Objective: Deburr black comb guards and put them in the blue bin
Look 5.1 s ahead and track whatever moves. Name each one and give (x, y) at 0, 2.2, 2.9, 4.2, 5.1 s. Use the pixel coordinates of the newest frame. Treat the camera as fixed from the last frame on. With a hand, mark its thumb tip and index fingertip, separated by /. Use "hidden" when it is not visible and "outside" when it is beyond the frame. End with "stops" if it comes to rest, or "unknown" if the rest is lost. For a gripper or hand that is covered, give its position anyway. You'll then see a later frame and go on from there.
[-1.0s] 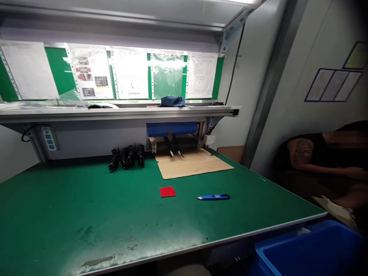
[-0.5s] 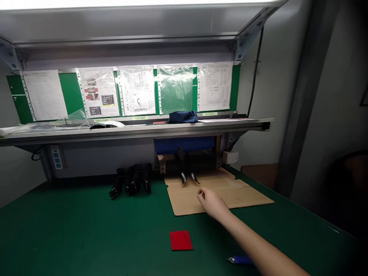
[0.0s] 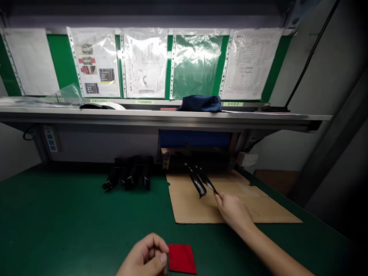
red square pad: (182, 258) (182, 258) (179, 258) (162, 245) (178, 237)
black comb guards: (199, 178) (140, 239) (119, 260) (135, 269) (142, 271)
black plastic sprue: hidden (144, 233) (118, 255) (137, 259) (141, 267)
left hand: (168, 247)/(168, 253) (128, 224)/(142, 217) (127, 227)/(141, 246) (152, 254)/outside (152, 255)/(163, 258)
right hand: (216, 196)/(220, 206) (188, 261)/(187, 243) (180, 262)/(176, 245) (168, 266)/(150, 260) (170, 243)/(167, 242)

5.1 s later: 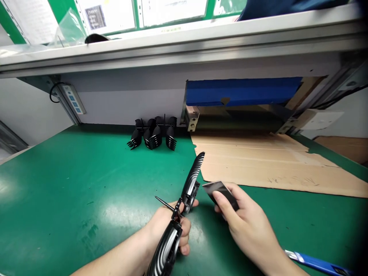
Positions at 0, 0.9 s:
red square pad: (221, 195) (214, 204)
right hand: (209, 199)/(205, 197) (218, 202)/(204, 200)

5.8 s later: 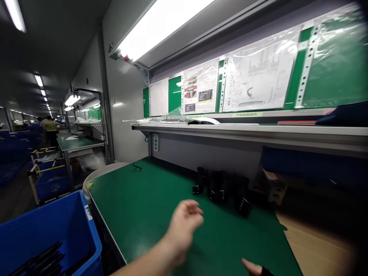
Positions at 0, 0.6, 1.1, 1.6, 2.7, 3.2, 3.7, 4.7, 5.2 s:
left hand: (199, 213)/(194, 205) (284, 272)/outside (283, 272)/outside outside outside outside outside outside unknown

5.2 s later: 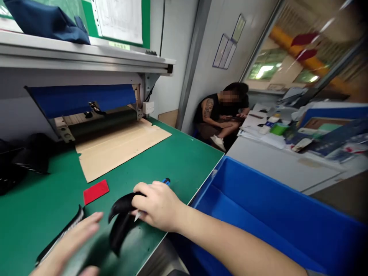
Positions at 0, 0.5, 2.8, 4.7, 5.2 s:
blue utility knife: (164, 184) (163, 197) hidden hidden hidden
black comb guards: (122, 217) (138, 208) (205, 217) hidden hidden
right hand: (133, 215)/(138, 207) (155, 194)/(151, 195) (212, 213)/(215, 214) unknown

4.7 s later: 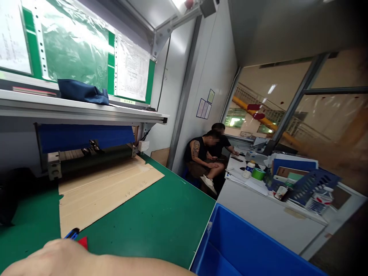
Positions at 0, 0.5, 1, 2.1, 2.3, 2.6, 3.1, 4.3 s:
blue utility knife: hidden hidden (67, 235) (47, 243) (42, 249) (34, 258) outside (55, 246)

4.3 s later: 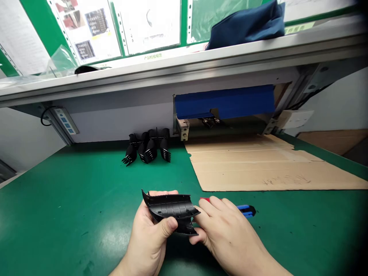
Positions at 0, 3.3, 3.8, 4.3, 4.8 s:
blue utility knife: (243, 211) hidden (268, 143) (270, 138) (264, 145)

